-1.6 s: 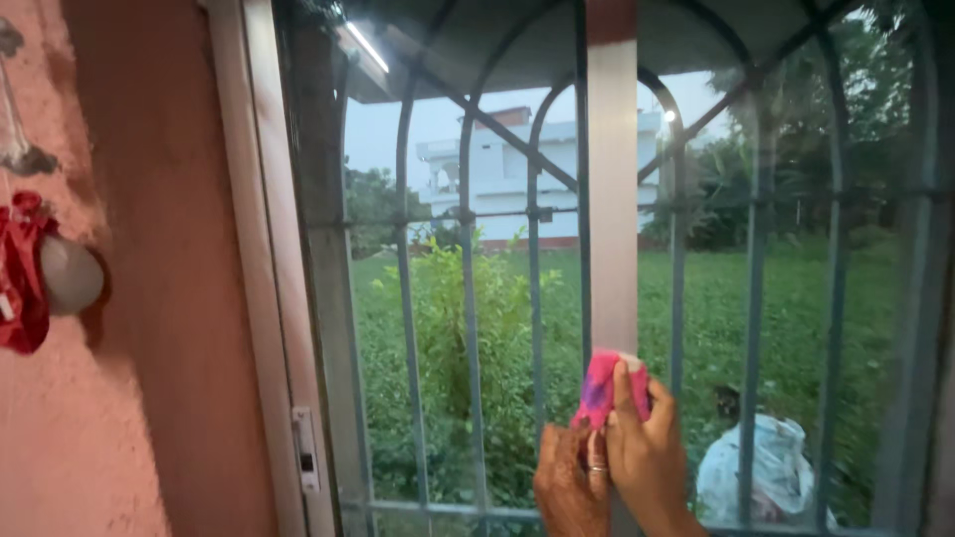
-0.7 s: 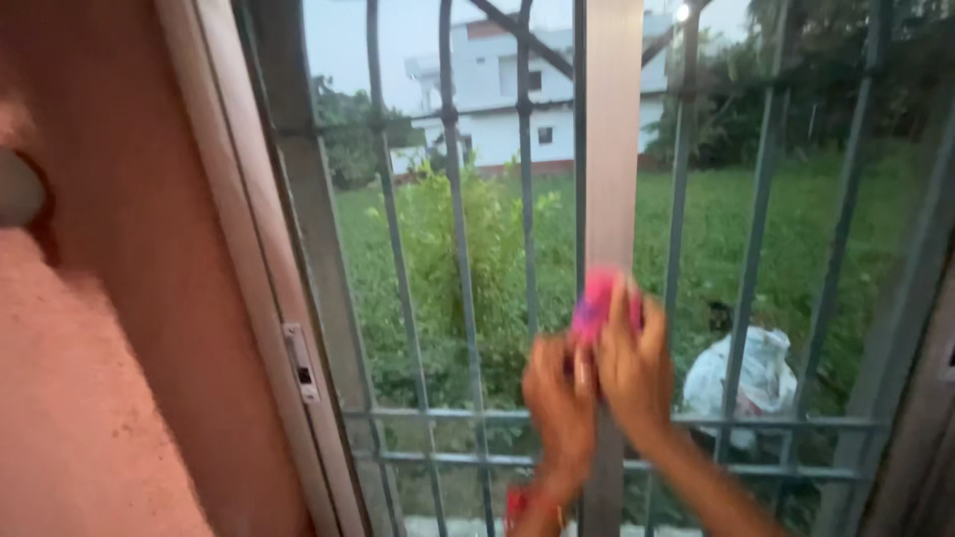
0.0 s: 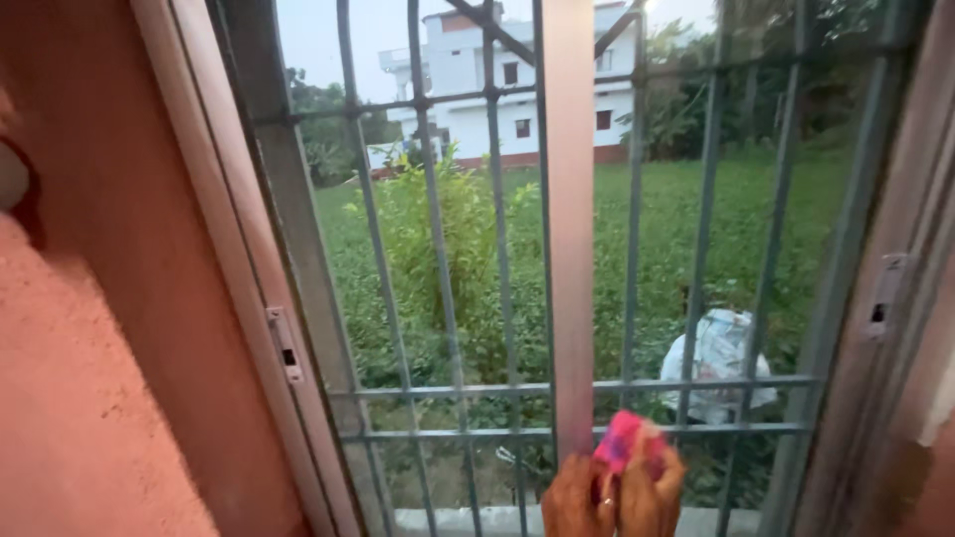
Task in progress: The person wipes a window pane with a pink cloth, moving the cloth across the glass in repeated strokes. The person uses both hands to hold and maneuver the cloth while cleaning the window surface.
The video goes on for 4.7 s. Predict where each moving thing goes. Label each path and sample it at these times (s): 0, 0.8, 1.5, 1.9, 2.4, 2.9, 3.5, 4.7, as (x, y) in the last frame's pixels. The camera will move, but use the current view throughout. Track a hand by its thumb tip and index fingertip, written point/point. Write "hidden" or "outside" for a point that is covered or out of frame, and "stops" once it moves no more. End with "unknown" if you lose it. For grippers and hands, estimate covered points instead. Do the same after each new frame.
pink cloth: (630, 447) (677, 288) (790, 210) (668, 239) outside outside outside (769, 197)
left hand: (611, 466)/(601, 463) (660, 242)/(634, 203) (677, 277)/(637, 214) (673, 217)/(644, 160) (727, 49)/outside (721, 29)/outside (709, 44)/outside (701, 105)/(665, 64)
right hand: (636, 431)/(655, 430) (634, 294)/(662, 247) (739, 201)/(776, 145) (595, 262)/(612, 198) (608, 9)/outside outside outside (731, 193)/(745, 126)

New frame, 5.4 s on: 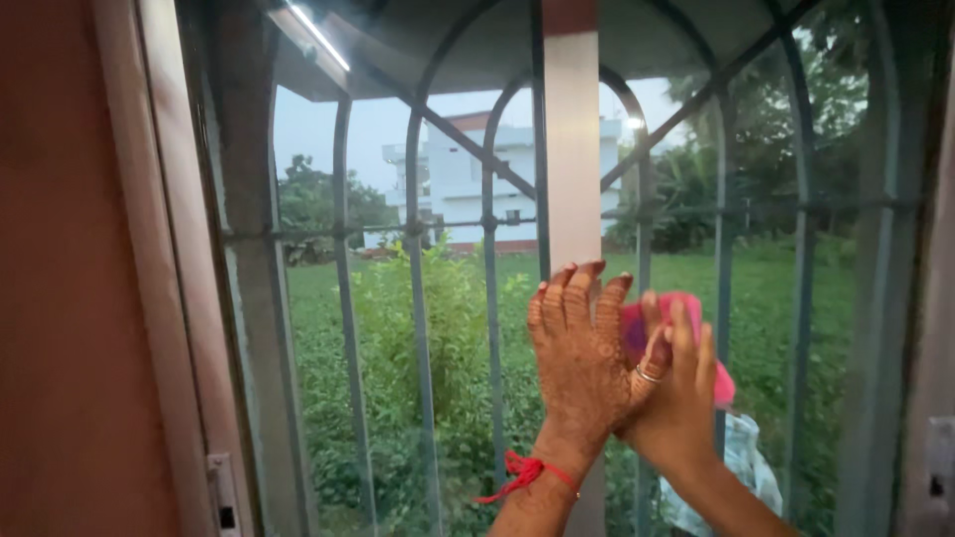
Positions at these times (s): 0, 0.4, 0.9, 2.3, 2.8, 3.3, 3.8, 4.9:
pink cloth: (671, 349) (659, 203) (791, 445) outside (686, 476) (663, 291) outside (767, 499)
left hand: (670, 330)/(623, 277) (677, 381)/(645, 320) (674, 385)/(649, 335) (652, 451)/(627, 405) (615, 477)/(612, 438) (592, 504)/(610, 466) outside/(627, 519) outside/(629, 513)
right hand: (609, 364)/(616, 301) (625, 221)/(620, 164) (752, 442)/(761, 381) outside/(704, 505) (627, 473)/(653, 421) (614, 295)/(624, 241) outside (738, 497)/(760, 437)

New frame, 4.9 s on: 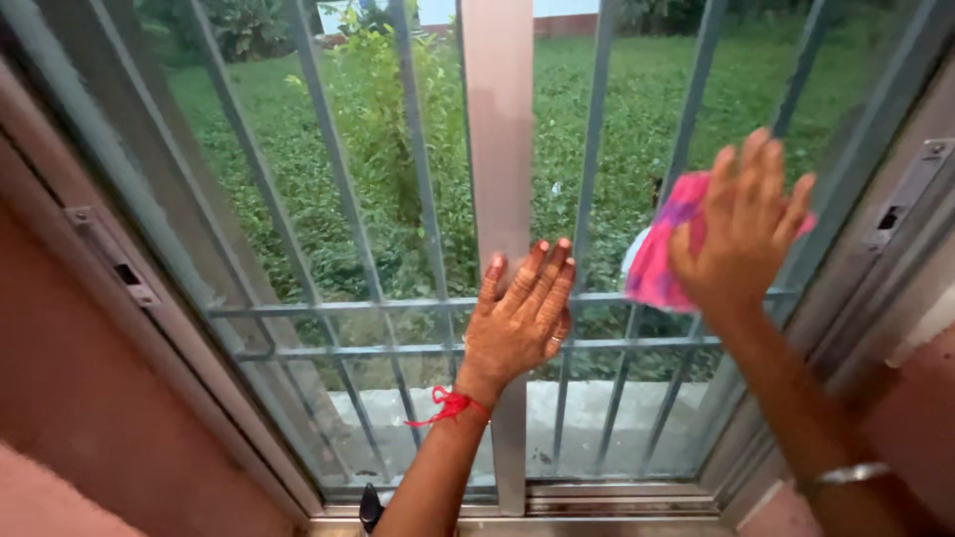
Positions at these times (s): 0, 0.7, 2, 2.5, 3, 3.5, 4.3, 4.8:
pink cloth: (707, 239) (780, 189) (784, 266) (761, 237) (768, 166) (698, 112) outside outside
left hand: (560, 301)/(569, 255) (645, 284)/(622, 227) (659, 296)/(633, 235) (595, 269)/(585, 184) (610, 144)/(581, 50) (611, 147)/(570, 38) outside outside
right hand: (680, 239)/(718, 181) (793, 174)/(838, 149) (727, 277)/(790, 239) (709, 234)/(759, 181) (714, 167)/(769, 93) (643, 106)/(683, 13) outside outside

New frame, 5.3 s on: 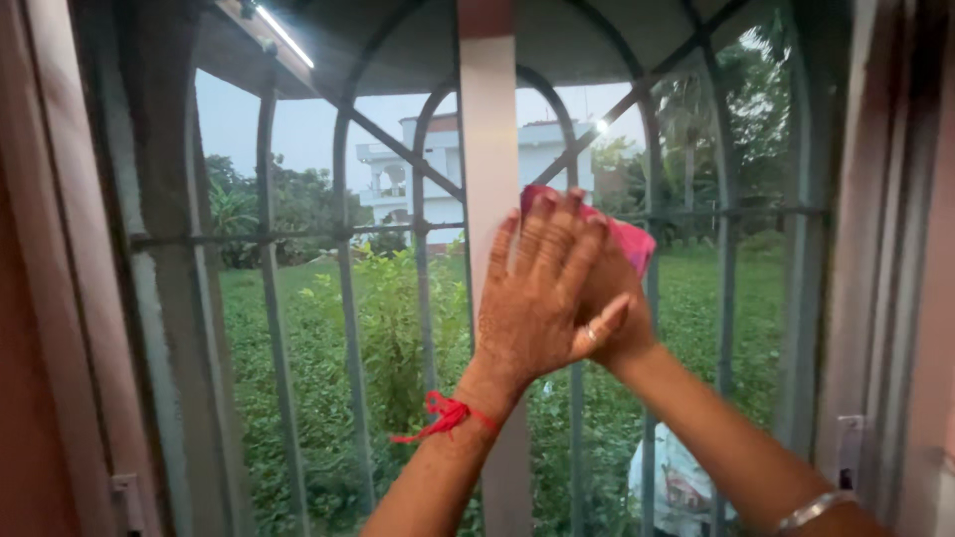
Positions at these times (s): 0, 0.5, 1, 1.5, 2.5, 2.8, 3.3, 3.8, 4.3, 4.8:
pink cloth: (594, 242) (783, 333) (729, 307) (591, 498) outside outside outside outside (638, 495) (710, 527)
left hand: (627, 296)/(590, 211) (586, 298)/(549, 244) (570, 331)/(517, 280) (566, 473)/(508, 406) outside/(588, 489) outside/(590, 486) outside/(588, 491) outside/(588, 507) outside/(576, 510) outside/(572, 533)
right hand: (534, 272)/(532, 204) (744, 339)/(780, 285) (680, 306)/(722, 254) outside/(541, 511) outside outside/(754, 514) outside outside (614, 497)/(649, 462) (694, 483)/(743, 457)

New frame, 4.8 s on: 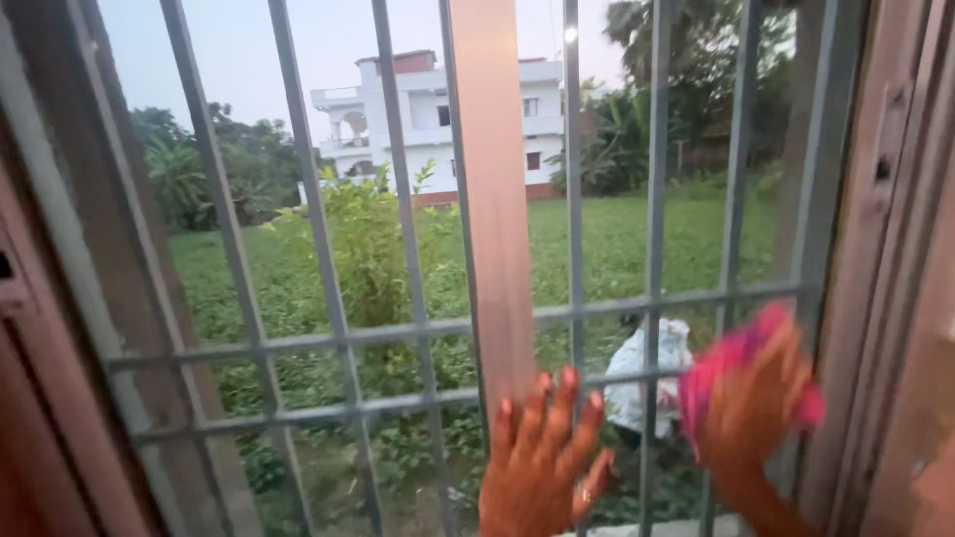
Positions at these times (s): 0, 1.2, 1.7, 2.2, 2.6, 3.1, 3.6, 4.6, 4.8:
pink cloth: (748, 382) outside (767, 475) outside outside outside outside outside (762, 371)
left hand: (605, 453)/(587, 392) outside outside outside outside outside outside outside outside/(621, 536)
right hand: (726, 336)/(788, 296) outside (735, 473)/(777, 424) outside outside outside outside/(728, 510) outside/(626, 486) (712, 376)/(746, 319)

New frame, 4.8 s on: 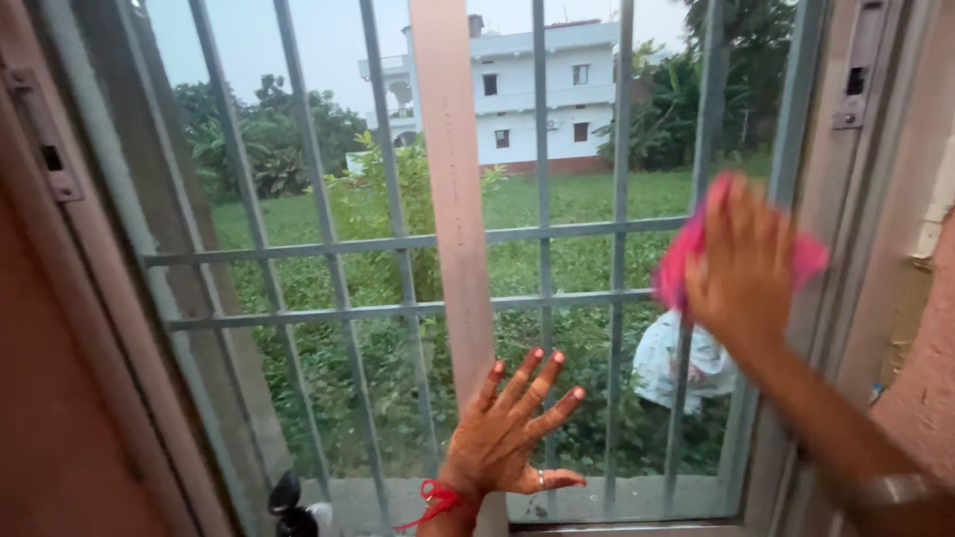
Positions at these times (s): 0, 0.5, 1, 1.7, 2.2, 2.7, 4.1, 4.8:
pink cloth: (734, 254) (684, 347) (594, 285) (719, 199) (717, 417) (758, 260) (680, 367) (569, 425)
left hand: (583, 481)/(577, 387) (562, 285)/(534, 211) (584, 315)/(552, 231) (575, 344)/(579, 270) (622, 390)/(600, 291) (635, 388)/(605, 292) (643, 429)/(607, 314) (571, 418)/(562, 312)
right hand: (687, 262)/(722, 201) (638, 344)/(657, 284) (542, 304)/(549, 251) (674, 212)/(707, 143) (679, 402)/(728, 360) (719, 267)/(768, 213) (650, 377)/(661, 327) (532, 435)/(526, 392)

